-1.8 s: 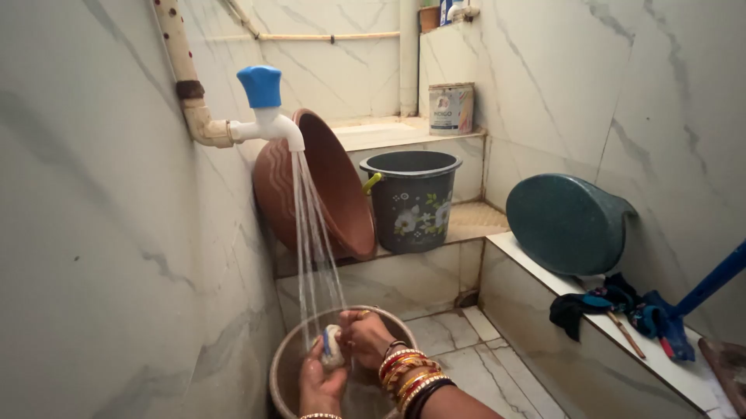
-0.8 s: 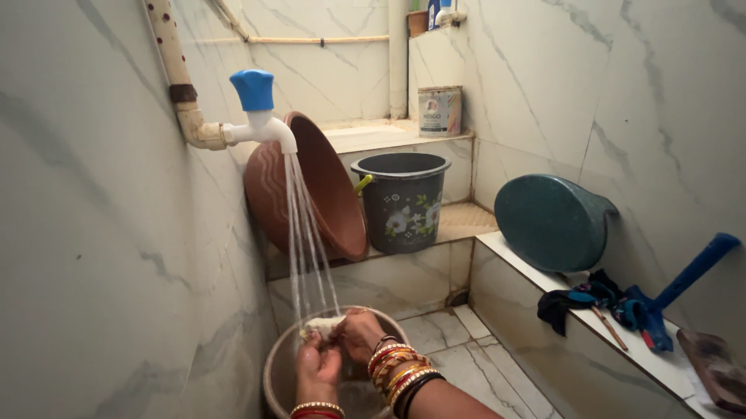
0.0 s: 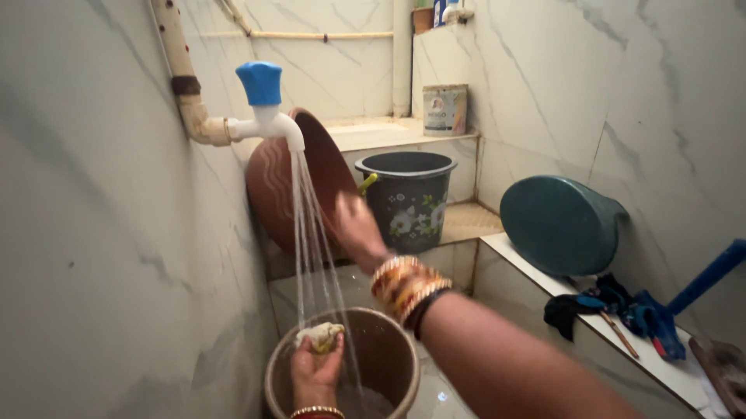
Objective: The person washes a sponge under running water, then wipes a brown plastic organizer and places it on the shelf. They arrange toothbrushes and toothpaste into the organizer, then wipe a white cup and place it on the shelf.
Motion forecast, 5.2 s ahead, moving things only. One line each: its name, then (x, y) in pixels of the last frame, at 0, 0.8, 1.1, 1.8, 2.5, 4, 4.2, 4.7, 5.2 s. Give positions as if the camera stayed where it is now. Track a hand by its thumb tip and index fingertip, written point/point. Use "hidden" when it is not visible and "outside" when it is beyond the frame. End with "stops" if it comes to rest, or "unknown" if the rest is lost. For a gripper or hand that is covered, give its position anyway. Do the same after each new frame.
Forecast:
white cleaning cloth with yellow trim and colored spots: (319, 338) (322, 356) (323, 359) (322, 355) (305, 356) hidden hidden hidden hidden
blue tap handle: (260, 84) (258, 73) (257, 68) (254, 61) (256, 72) hidden hidden hidden hidden
tan plastic bucket: (343, 370) (343, 370) (343, 370) (343, 370) (343, 370) (343, 375) (347, 373) (364, 387) (503, 410)
left hand: (304, 334)/(316, 326) (303, 354)/(327, 344) (301, 355)/(324, 347) (290, 355)/(311, 344) (292, 340)/(300, 340) (345, 337)/(367, 355) (343, 340)/(364, 360) (371, 344)/(379, 362) (501, 362)/(500, 385)
right hand: (341, 200)/(336, 213) (237, 81)/(241, 83) (222, 76)/(216, 64) (231, 62)/(238, 48) (307, 245)/(341, 226) (363, 376)/(361, 366) (362, 392)/(361, 371) outside outside

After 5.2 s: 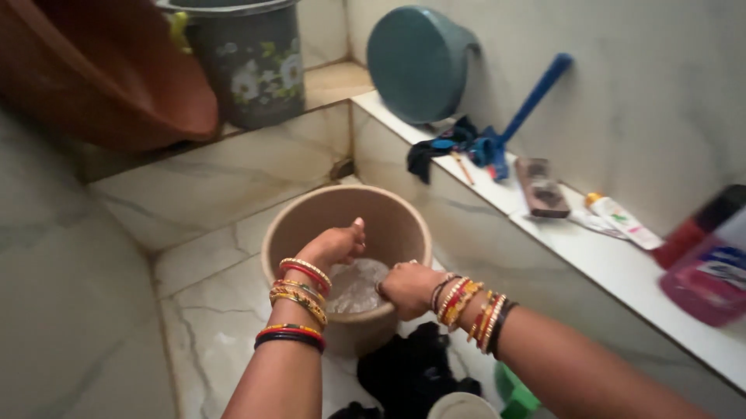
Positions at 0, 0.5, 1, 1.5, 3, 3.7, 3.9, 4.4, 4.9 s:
white cleaning cloth with yellow trim and colored spots: hidden (433, 256) hidden hidden (655, 414) (654, 373) outside (645, 315) (632, 329)
tan plastic bucket: (347, 261) (419, 265) stops
left hand: (360, 220)/(365, 242) (433, 222)/(429, 242) (604, 285)/(613, 239) (745, 382)/(722, 386) (633, 378)/(638, 370) (650, 377)/(638, 343) outside (642, 315)/(612, 277) (621, 331)/(615, 308)
right hand: (406, 308)/(397, 302) (430, 262)/(434, 249) (595, 203)/(528, 217) (668, 340)/(659, 338) outside outside/(671, 399) outside outside/(680, 364) outside/(703, 402)

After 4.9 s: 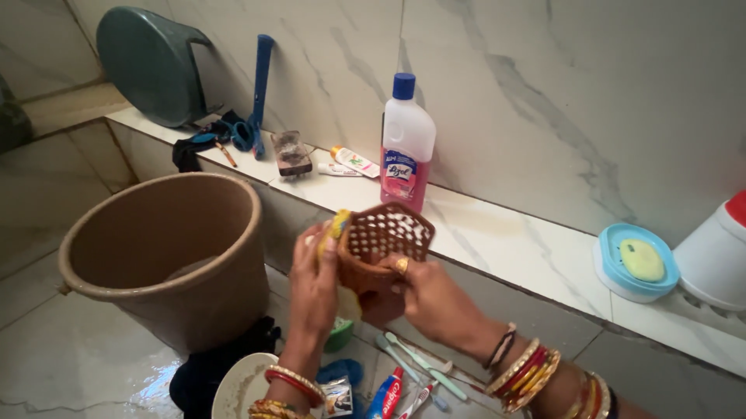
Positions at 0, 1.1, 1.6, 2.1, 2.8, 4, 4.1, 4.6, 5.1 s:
white cleaning cloth with yellow trim and colored spots: (337, 239) (313, 230) (391, 241) (339, 242) (376, 283) (383, 196) (384, 200) (458, 217) (387, 235)
brown perforated plastic organizer: (382, 258) (350, 285) (352, 240) (369, 246) (337, 217) (351, 235) (355, 244) (449, 255) (378, 220)
left hand: (322, 242)/(329, 229) (314, 230)/(305, 222) (392, 260)/(396, 235) (335, 264)/(328, 238) (362, 242)/(368, 228) (361, 267)/(344, 226) (368, 275)/(336, 218) (406, 291)/(410, 221) (383, 278)/(346, 224)
right hand: (397, 285)/(374, 268) (379, 342)/(365, 339) (399, 312)/(373, 296) (398, 310)/(362, 300) (390, 264)/(374, 248) (399, 231)/(384, 183) (387, 247)/(359, 199) (410, 234)/(406, 219) (391, 266)/(365, 233)

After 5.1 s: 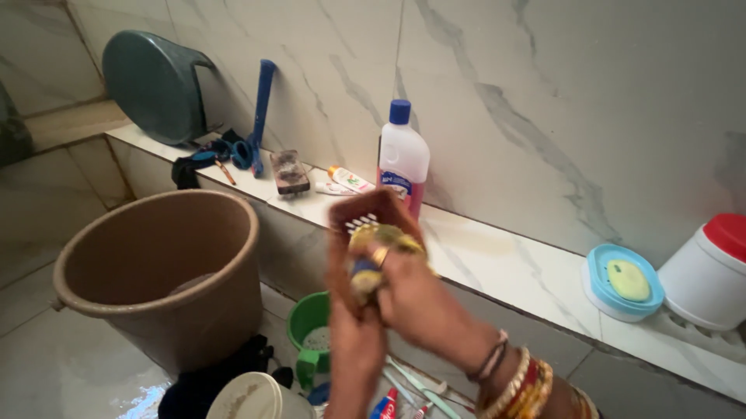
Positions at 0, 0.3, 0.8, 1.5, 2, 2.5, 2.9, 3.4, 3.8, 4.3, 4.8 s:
white cleaning cloth with yellow trim and colored spots: (378, 253) (382, 242) (381, 274) (380, 315) (373, 293) (363, 267) (392, 285) (354, 282) (408, 320) (326, 299) (316, 304)
brown perforated plastic organizer: (371, 239) (380, 269) (424, 269) (375, 270) (363, 281) (341, 270) (374, 284) (337, 281) (368, 282) (297, 281) (294, 286)
left hand: (374, 294)/(339, 241) (371, 305)/(349, 241) (399, 327)/(405, 251) (283, 260)/(338, 240) (292, 274)/(327, 251) (265, 274)/(312, 242) (303, 274)/(343, 259) (263, 279)/(310, 254) (292, 288)/(338, 263) (217, 299)/(254, 261) (221, 311)/(259, 271)
right hand: (381, 282)/(357, 250) (392, 253)/(400, 218) (391, 287)/(387, 236) (375, 280)/(371, 280) (367, 309)/(359, 298) (367, 280)/(384, 215) (361, 332)/(354, 329) (351, 333)/(337, 322) (342, 336)/(330, 324) (354, 337)/(314, 311) (330, 370)/(290, 330)

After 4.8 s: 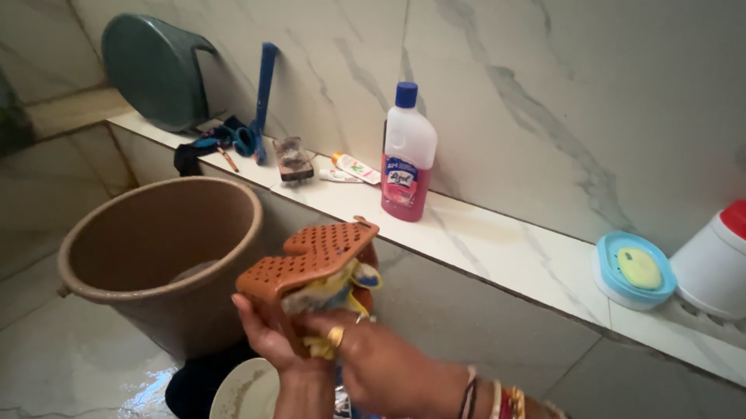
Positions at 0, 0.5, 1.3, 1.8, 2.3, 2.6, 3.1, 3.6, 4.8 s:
white cleaning cloth with yellow trim and colored spots: (331, 296) (333, 286) (360, 345) (352, 309) (359, 317) (364, 322) (372, 331) (365, 301) (413, 259)
brown perforated plastic organizer: (309, 277) (309, 262) (372, 275) (352, 280) (390, 288) (390, 277) (379, 277) (342, 233) (374, 251)
left hand: (236, 302)/(273, 262) (234, 291)/(270, 250) (288, 292)/(331, 258) (272, 280)/(322, 252) (309, 282)/(349, 261) (309, 269)/(350, 250) (295, 267)/(343, 244) (260, 256)/(291, 230) (337, 269)/(321, 242)
right hand: (346, 363)/(305, 322) (346, 353)/(312, 330) (351, 309)/(333, 303) (369, 337)/(336, 324) (371, 342)/(358, 340) (354, 334)/(342, 316) (373, 302)/(356, 281) (419, 233)/(372, 230) (409, 243)/(391, 224)

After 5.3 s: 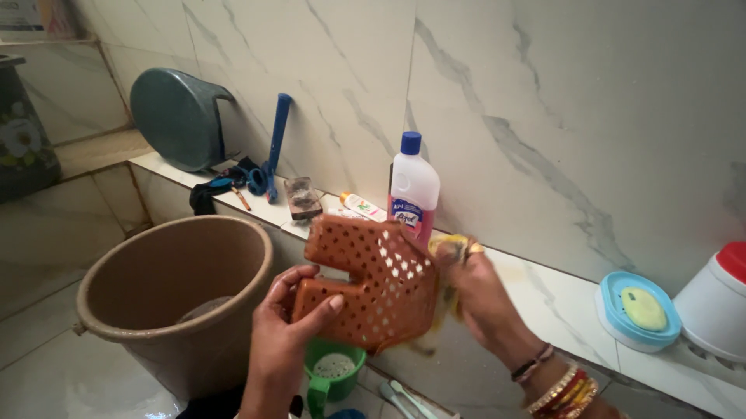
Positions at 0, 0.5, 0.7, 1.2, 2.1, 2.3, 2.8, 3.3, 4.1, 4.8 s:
white cleaning cloth with yellow trim and colored spots: (449, 270) (394, 250) (387, 260) (392, 281) (408, 266) (395, 264) (392, 274) (373, 278) (451, 250) (403, 271)
brown perforated plastic organizer: (367, 283) (332, 266) (334, 268) (346, 280) (375, 286) (353, 280) (337, 308) (332, 301) (358, 281) (351, 263)
left hand: (336, 304)/(318, 273) (296, 289)/(285, 275) (312, 293)/(306, 286) (323, 304)/(335, 289) (398, 318)/(346, 249) (383, 307)/(324, 249) (288, 280)/(282, 267) (280, 281)/(292, 270) (295, 274)/(292, 267) (345, 293)/(314, 270)
right hand: (441, 246)/(426, 244) (405, 279)/(397, 244) (383, 291)/(378, 265) (393, 307)/(388, 290) (414, 267)/(402, 252) (407, 281)/(394, 254) (403, 294)/(397, 268) (384, 308)/(366, 285) (494, 217)/(462, 225) (372, 302)/(369, 298)

